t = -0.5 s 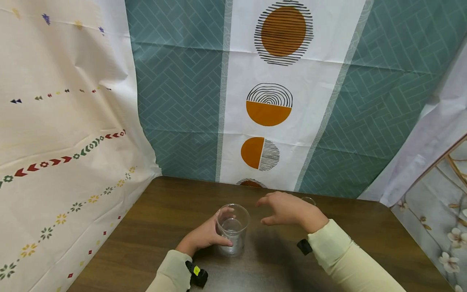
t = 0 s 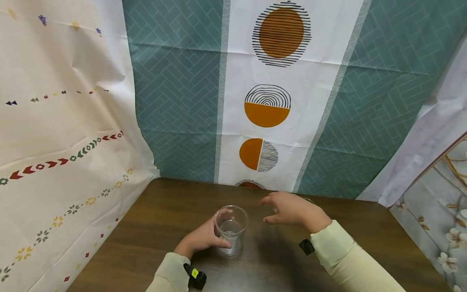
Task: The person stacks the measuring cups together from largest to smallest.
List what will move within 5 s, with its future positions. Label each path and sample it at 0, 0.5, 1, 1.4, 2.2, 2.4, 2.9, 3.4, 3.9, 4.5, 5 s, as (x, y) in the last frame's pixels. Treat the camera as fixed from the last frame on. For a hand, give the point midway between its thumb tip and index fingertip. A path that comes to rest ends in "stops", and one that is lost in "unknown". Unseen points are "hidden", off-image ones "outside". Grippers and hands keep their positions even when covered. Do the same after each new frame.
right hand: (260, 214) (266, 210) (271, 207) (274, 206) (280, 204) (281, 203) (285, 201) (289, 200) (293, 200) (297, 201) (298, 203)

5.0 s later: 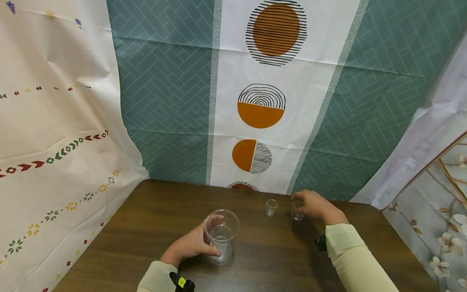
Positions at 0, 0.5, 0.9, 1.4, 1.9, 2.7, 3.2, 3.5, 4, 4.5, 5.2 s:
small clear glass measuring cup: (298, 210) (298, 210) (297, 209) (297, 209) (297, 210) (298, 210) (297, 211) (297, 212) (294, 213) (291, 214) (284, 216)

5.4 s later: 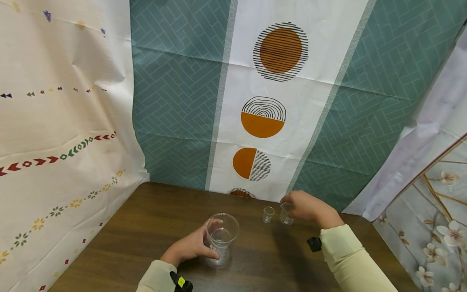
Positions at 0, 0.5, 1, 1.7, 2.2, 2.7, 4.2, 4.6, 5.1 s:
small clear glass measuring cup: (287, 213) (284, 214) (282, 214) (278, 214) (275, 214) (271, 214) (242, 214) (230, 218) (222, 224)
right hand: (283, 210) (280, 210) (278, 211) (274, 209) (270, 210) (267, 209) (236, 211) (226, 214) (218, 220)

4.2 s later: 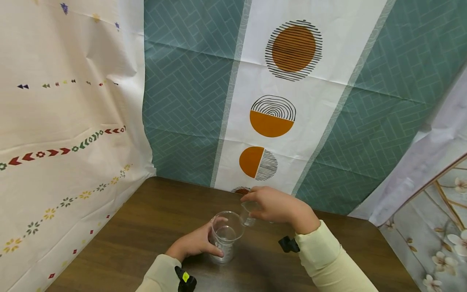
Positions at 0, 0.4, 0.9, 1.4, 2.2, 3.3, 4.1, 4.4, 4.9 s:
small clear glass measuring cup: (249, 213) (238, 216) (229, 222) (226, 228) (225, 232) (224, 239) stops
right hand: (243, 210) (233, 213) (225, 218) (222, 224) (220, 231) (217, 232) stops

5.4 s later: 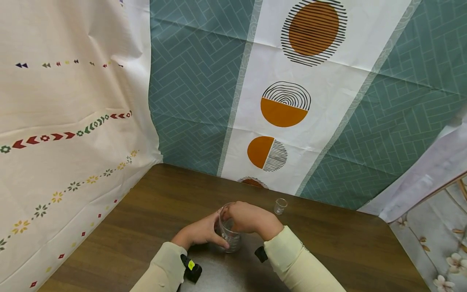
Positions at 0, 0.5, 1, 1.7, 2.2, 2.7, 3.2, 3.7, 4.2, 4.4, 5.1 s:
right hand: (224, 228) (224, 229) (223, 228) (224, 228) (227, 226) (230, 226) (234, 225) (238, 223) (242, 220) (244, 219) (250, 213)

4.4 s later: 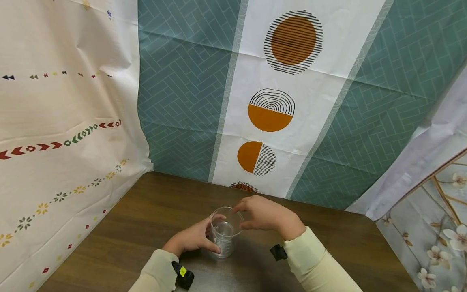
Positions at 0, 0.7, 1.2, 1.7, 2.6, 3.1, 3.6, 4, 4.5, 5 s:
right hand: (234, 222) (240, 215) (244, 213) (246, 211) (250, 210) (254, 209) (257, 207) stops

